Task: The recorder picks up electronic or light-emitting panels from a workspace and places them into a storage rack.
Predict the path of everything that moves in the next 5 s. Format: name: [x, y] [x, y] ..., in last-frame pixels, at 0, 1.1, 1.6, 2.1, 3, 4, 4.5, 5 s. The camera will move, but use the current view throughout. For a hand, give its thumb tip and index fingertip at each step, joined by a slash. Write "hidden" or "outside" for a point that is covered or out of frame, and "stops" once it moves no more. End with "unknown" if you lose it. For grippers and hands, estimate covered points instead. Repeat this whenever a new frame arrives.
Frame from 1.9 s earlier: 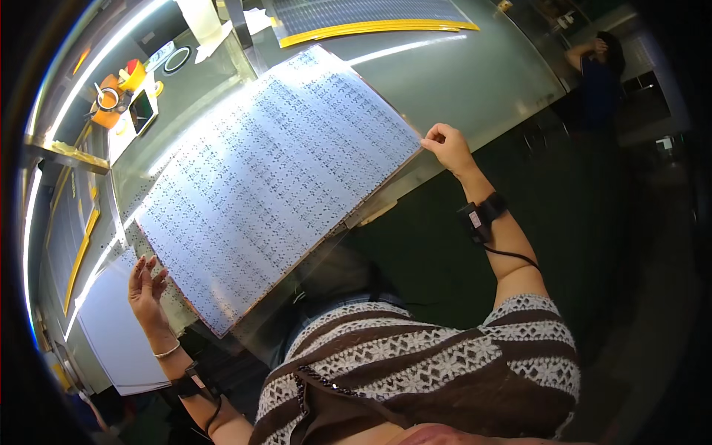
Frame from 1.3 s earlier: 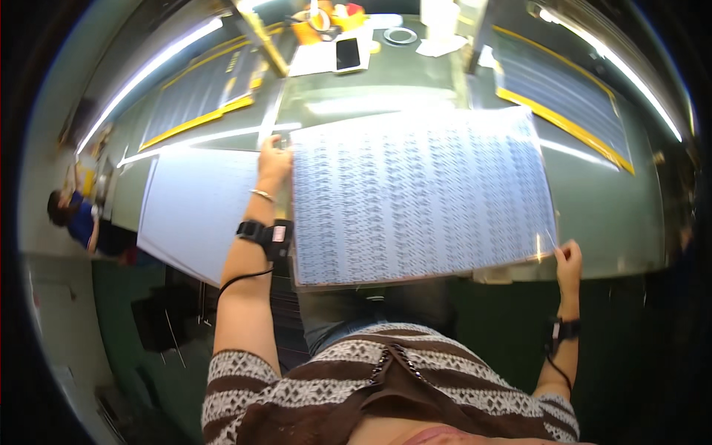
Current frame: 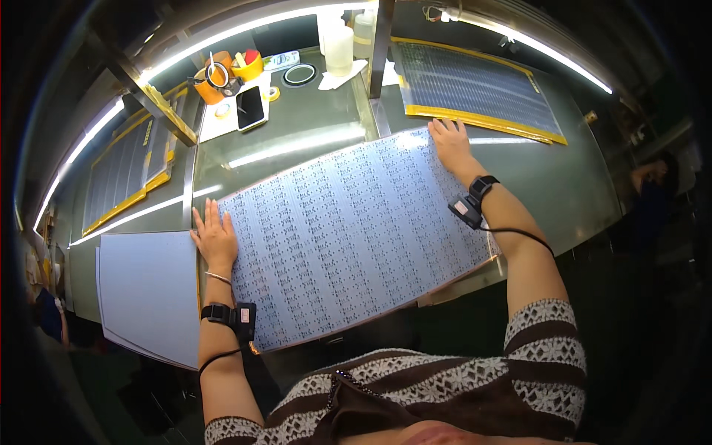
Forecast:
pale blue drilled panel: [350, 236] [289, 246] [327, 203] [324, 221] stops
clear film with dotted circuit pattern: [350, 236] [274, 278] hidden hidden hidden hidden hidden hidden
pale blue drilled panel: [150, 291] [150, 291] [156, 288] [143, 309] [109, 367] [147, 352] [179, 432] [207, 413]
clear film with lined circuit pattern: hidden hidden hidden hidden [108, 391] [93, 304] [221, 274] [325, 247]
left hand: [227, 217]/[214, 203] [221, 342]/[230, 355] [212, 361]/[226, 360] [185, 375]/[193, 375] [128, 434]/[112, 407] [162, 431]/[161, 415] outside [213, 422]/[221, 423]
right hand: [437, 137]/[431, 122] [408, 265]/[386, 252] [376, 98]/[371, 96] [199, 226]/[206, 246] [166, 401]/[152, 418] [35, 217]/[30, 213] unknown

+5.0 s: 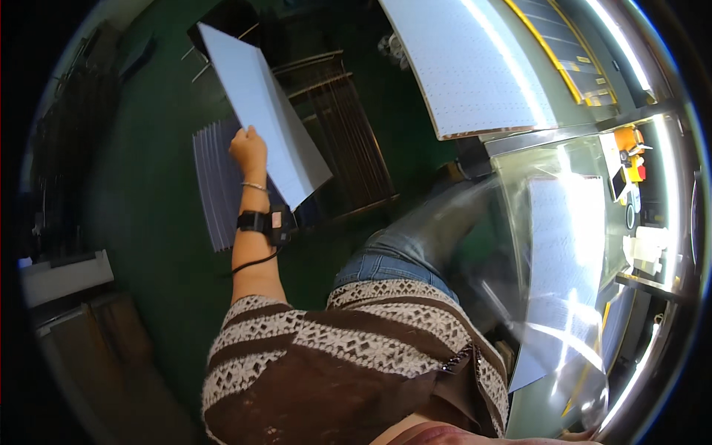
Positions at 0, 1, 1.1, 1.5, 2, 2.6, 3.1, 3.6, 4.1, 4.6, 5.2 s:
pale blue drilled panel: [267, 117] [282, 133] [283, 132] [285, 130] [300, 140] hidden hidden hidden hidden hidden hidden
clear film with lined circuit pattern: [534, 267] [524, 349] [525, 348] [537, 348] [533, 348] [564, 360] [573, 303] [551, 318] [552, 313] [554, 310] [559, 289]
left hand: [251, 126]/[249, 137] [285, 157]/[285, 163] [287, 157]/[288, 162] [294, 152]/[294, 156] [411, 197]/[389, 252] [482, 223]/[463, 238] [588, 145]/[577, 149] [542, 174]/[542, 171] [527, 161]/[524, 158] [525, 156]/[524, 154] [515, 174]/[516, 164]
right hand: [613, 428]/[620, 418] [589, 417]/[596, 404] [594, 413]/[602, 399] [610, 406]/[619, 393] [631, 416]/[642, 403] unknown

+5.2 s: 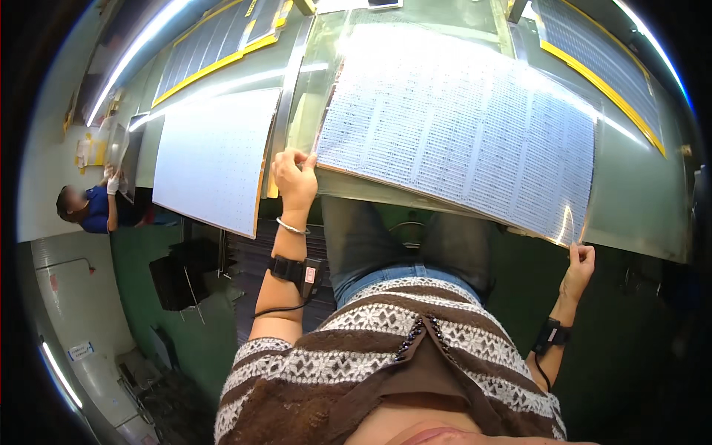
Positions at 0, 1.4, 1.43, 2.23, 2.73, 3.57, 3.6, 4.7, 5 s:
pale blue drilled panel: [462, 133] [462, 133] [467, 158] outside hidden hidden hidden hidden hidden
clear film with lined circuit pattern: [458, 136] [466, 159] [466, 158] outside hidden hidden hidden hidden hidden
stack of pale blue copper-edged panels: [214, 159] [214, 159] [214, 159] [214, 159] [214, 159] [216, 166] [216, 166] [244, 170] [249, 170]
left hand: [315, 157]/[303, 158] [354, 94]/[326, 75] [357, 107]/[328, 87] [85, 174]/[119, 108] [216, 242]/[226, 238] [212, 212]/[223, 200] [210, 211]/[221, 199] [207, 233]/[218, 218] [201, 231]/[211, 220]
right hand: [575, 245]/[577, 253] [578, 252]/[581, 246] [581, 258]/[579, 255] [632, 175]/[633, 154] unknown

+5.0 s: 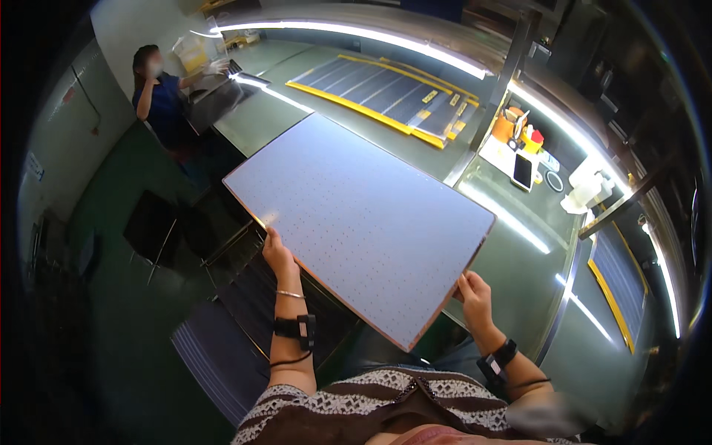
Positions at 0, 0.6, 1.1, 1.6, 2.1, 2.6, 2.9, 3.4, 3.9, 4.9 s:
stack of pale blue copper-edged panels: [358, 222] [380, 183] [497, 110] [530, 271] [498, 290] [481, 302] [483, 298] [494, 292] [489, 279] [489, 279]
left hand: [266, 227]/[277, 226] [262, 236]/[287, 230] [625, 149]/[569, 141] [562, 343]/[589, 321] [510, 362]/[531, 348] [378, 258]/[367, 246] [357, 248]/[346, 265] [389, 240]/[372, 244] [372, 332]/[359, 310] [404, 342]/[381, 313]
right hand: [461, 277]/[457, 286] [499, 315]/[494, 314] [453, 238]/[460, 235] [409, 269]/[402, 254] [495, 383]/[492, 368] [544, 403]/[537, 401] [541, 383]/[535, 389] [559, 374]/[556, 380] [573, 367]/[572, 369] [583, 351]/[585, 352]

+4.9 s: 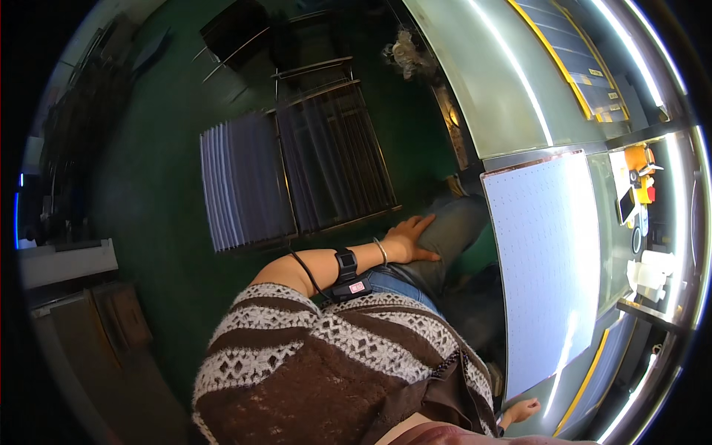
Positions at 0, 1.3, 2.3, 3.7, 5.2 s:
left hand: [435, 259]/[431, 216] [439, 253]/[432, 214] [440, 254]/[432, 214] [421, 250]/[418, 210] [371, 178]/[372, 186]
right hand: [537, 399]/[536, 401] [534, 399]/[534, 402] [542, 398]/[540, 401] [526, 396]/[525, 398] [649, 102]/[637, 88]

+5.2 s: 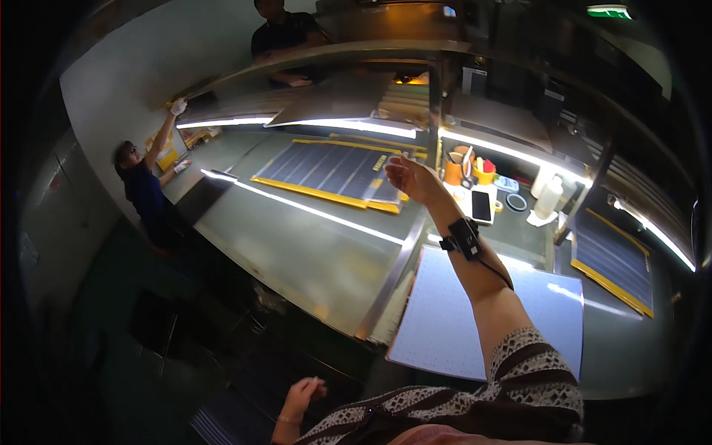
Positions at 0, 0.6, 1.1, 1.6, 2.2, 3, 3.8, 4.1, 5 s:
pale blue drilled panel: [334, 102] hidden hidden hidden hidden [327, 109] [267, 211] [309, 267] [313, 274]
clear film with dotted circuit pattern: [334, 102] hidden hidden hidden hidden [327, 109] [267, 211] [309, 267] hidden
left hand: [322, 386]/[328, 388] [298, 402]/[298, 404] [305, 400]/[304, 401] [294, 374]/[293, 374] [328, 347]/[330, 339] [286, 328]/[291, 324] [247, 228]/[280, 223] [267, 304]/[298, 286] [285, 306]/[286, 307]
right hand: [405, 156]/[392, 161] outside outside outside [517, 354]/[498, 358] [373, 113]/[370, 113] [345, 239]/[330, 217] [349, 348]/[332, 326] unknown

